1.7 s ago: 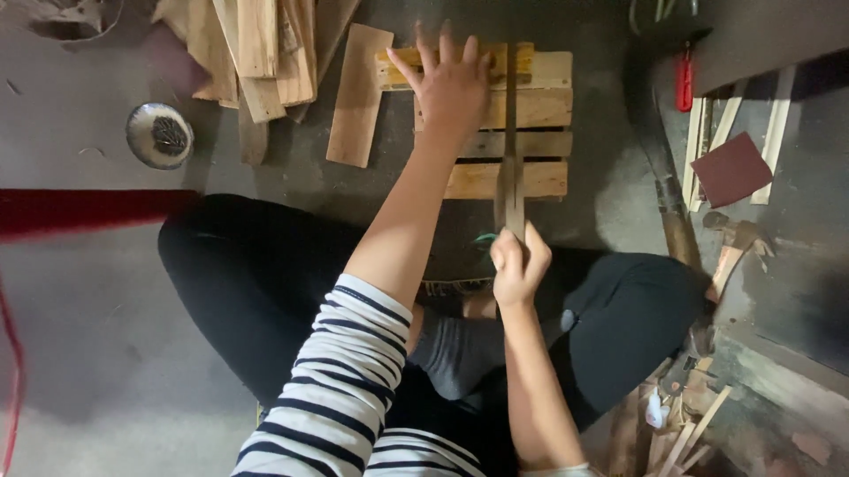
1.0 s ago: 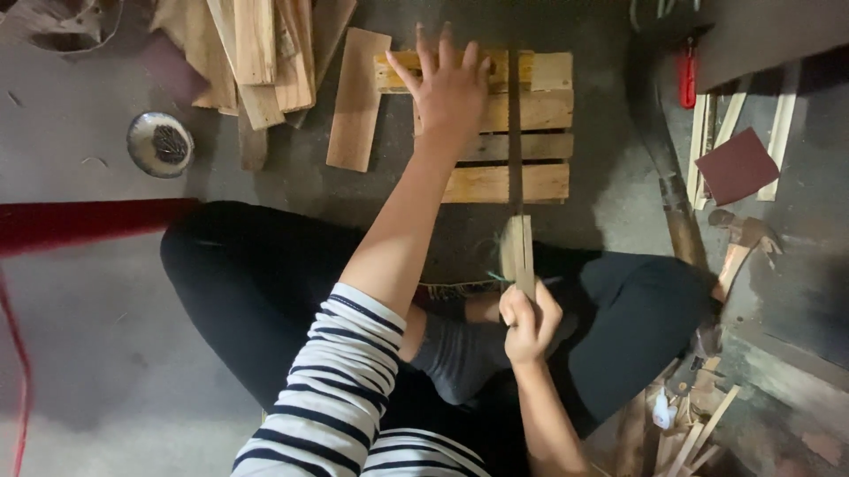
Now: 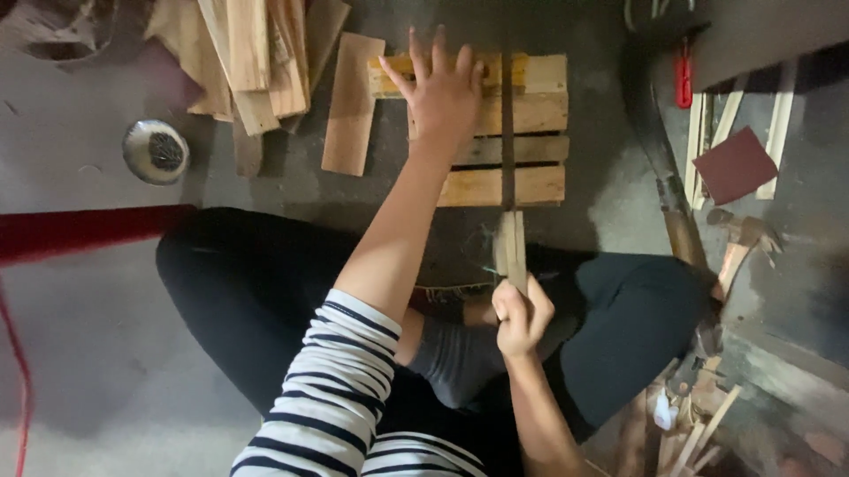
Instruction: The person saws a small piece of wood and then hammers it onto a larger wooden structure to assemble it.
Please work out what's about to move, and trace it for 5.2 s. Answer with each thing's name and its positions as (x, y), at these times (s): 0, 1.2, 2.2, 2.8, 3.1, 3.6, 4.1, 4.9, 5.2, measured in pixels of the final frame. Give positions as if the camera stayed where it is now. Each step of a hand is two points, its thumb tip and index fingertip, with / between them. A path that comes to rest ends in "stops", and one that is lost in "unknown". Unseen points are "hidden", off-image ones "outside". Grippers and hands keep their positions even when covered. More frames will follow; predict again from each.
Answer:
hand saw with wooden handle: (508, 175) (581, 189) (528, 189) (523, 183) (525, 183) (524, 187) (522, 181) stops
small yellow-stained wood piece: (448, 74) (444, 102) (442, 74) stops
left hand: (475, 68)/(464, 53) (477, 107)/(477, 77) (475, 72)/(472, 64) (474, 64)/(474, 48) (471, 64)/(474, 48) (476, 62)/(472, 49) (475, 68)/(475, 50) (467, 74)/(472, 51) (470, 69)/(478, 36)
right hand: (510, 291)/(501, 302) (566, 318)/(545, 309) (528, 315)/(525, 318) (522, 316)/(520, 311) (513, 310)/(522, 311) (528, 310)/(523, 310) stops

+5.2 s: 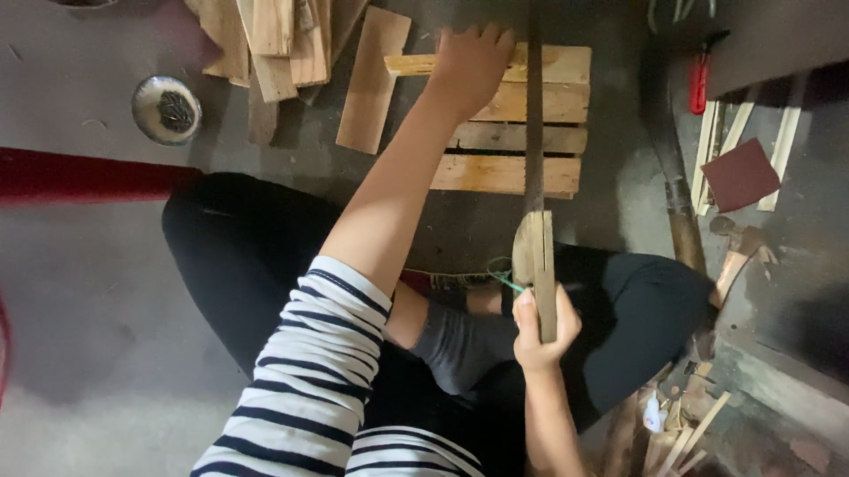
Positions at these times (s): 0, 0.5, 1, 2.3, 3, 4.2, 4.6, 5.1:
left hand: (488, 61)/(500, 28) (489, 66)/(495, 40) stops

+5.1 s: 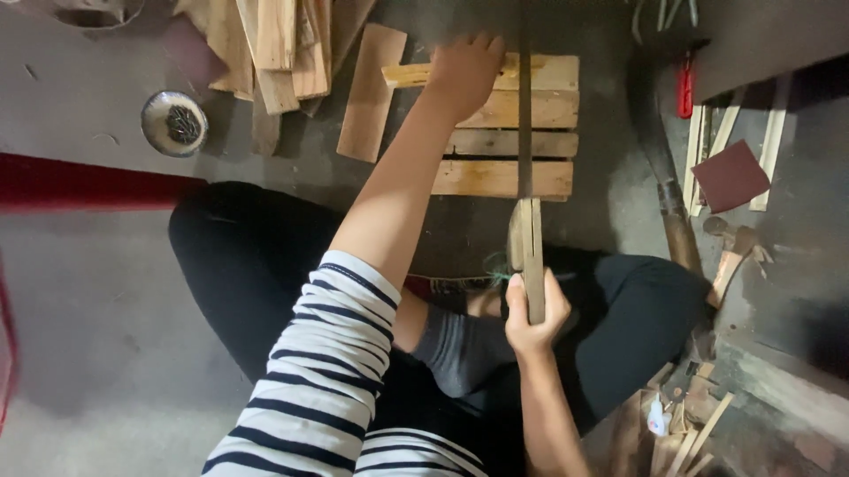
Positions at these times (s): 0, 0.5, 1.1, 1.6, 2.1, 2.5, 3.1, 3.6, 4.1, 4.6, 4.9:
hand saw with wooden handle: (525, 164) (523, 170) (569, 167) (579, 165) (578, 168) (580, 174) (550, 178) (535, 176) stops
small yellow-stained wood piece: (463, 70) (463, 71) (455, 66) (459, 206) (443, 171) (466, 84) stops
left hand: (485, 68)/(488, 51) (488, 66)/(490, 43) (477, 61)/(479, 42) (460, 181)/(481, 184) (453, 174)/(457, 161) (491, 77)/(495, 61) (486, 75)/(491, 60) (490, 69)/(495, 58) (484, 73)/(483, 53) (484, 72)/(483, 55) (475, 78)/(484, 54)
right hand: (517, 281)/(516, 284) (514, 291)/(514, 290) (545, 291)/(543, 289) (547, 271)/(538, 297) (545, 272)/(537, 300) (547, 289)/(544, 291) (541, 299)/(536, 302) (533, 298)/(530, 296) stops

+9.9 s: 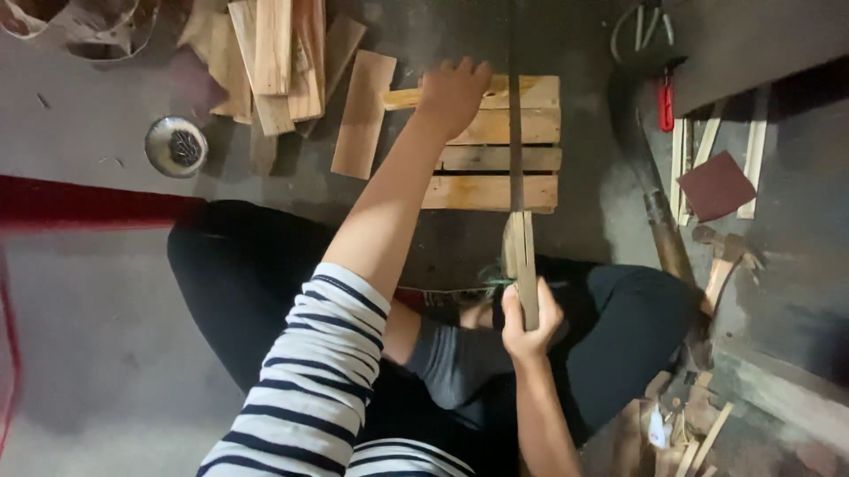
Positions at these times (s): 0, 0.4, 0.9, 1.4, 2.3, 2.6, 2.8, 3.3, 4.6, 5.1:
hand saw with wooden handle: (516, 176) (517, 172) (519, 174) (517, 176) (519, 180) (578, 179) (593, 182) (583, 179) (526, 181) (522, 182)
small yellow-stained wood piece: (460, 93) (461, 88) (463, 89) (456, 91) (461, 83) (459, 90) (471, 111) (455, 172) (460, 92) (461, 88)
left hand: (472, 88)/(476, 73) (470, 82)/(472, 72) (468, 87)/(475, 66) (468, 88)/(473, 68) (469, 80)/(473, 65) (469, 88)/(474, 73) (482, 114)/(478, 89) (463, 167)/(453, 137) (495, 99)/(469, 56) (489, 104)/(480, 64)
right hand: (511, 293)/(510, 293) (514, 291)/(516, 290) (514, 291)/(518, 289) (514, 292)/(518, 291) (517, 297)/(517, 295) (550, 291)/(548, 292) (558, 288)/(555, 290) (552, 276)/(548, 303) (524, 294)/(524, 297) (526, 293)/(523, 299)

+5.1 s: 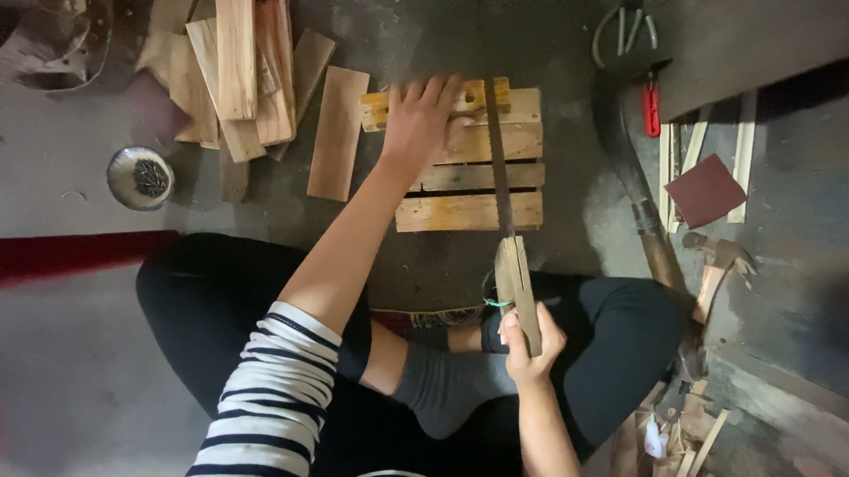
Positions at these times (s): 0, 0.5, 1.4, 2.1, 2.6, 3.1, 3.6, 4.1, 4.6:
hand saw with wooden handle: (503, 200) (498, 201) (500, 197) (490, 179) (509, 180) (505, 171) (496, 175) (502, 179) (500, 172)
small yellow-stained wood piece: (435, 102) (433, 99) (425, 99) (418, 68) (427, 66) (438, 73) stops
left hand: (466, 116)/(455, 74) (463, 112)/(447, 70) (458, 170)/(434, 118) (447, 170)/(447, 125) (438, 86)/(419, 42) (464, 87)/(443, 42) (459, 83)/(438, 46) (457, 81)/(442, 41) (459, 83)/(454, 49)
right hand: (511, 317)/(508, 323) (502, 319)/(500, 325) (505, 317)/(507, 321) (493, 293)/(495, 300) (516, 306)/(513, 308) (509, 293)/(504, 287) (496, 291)/(491, 299) (504, 300)/(498, 309) (502, 290)/(495, 296)

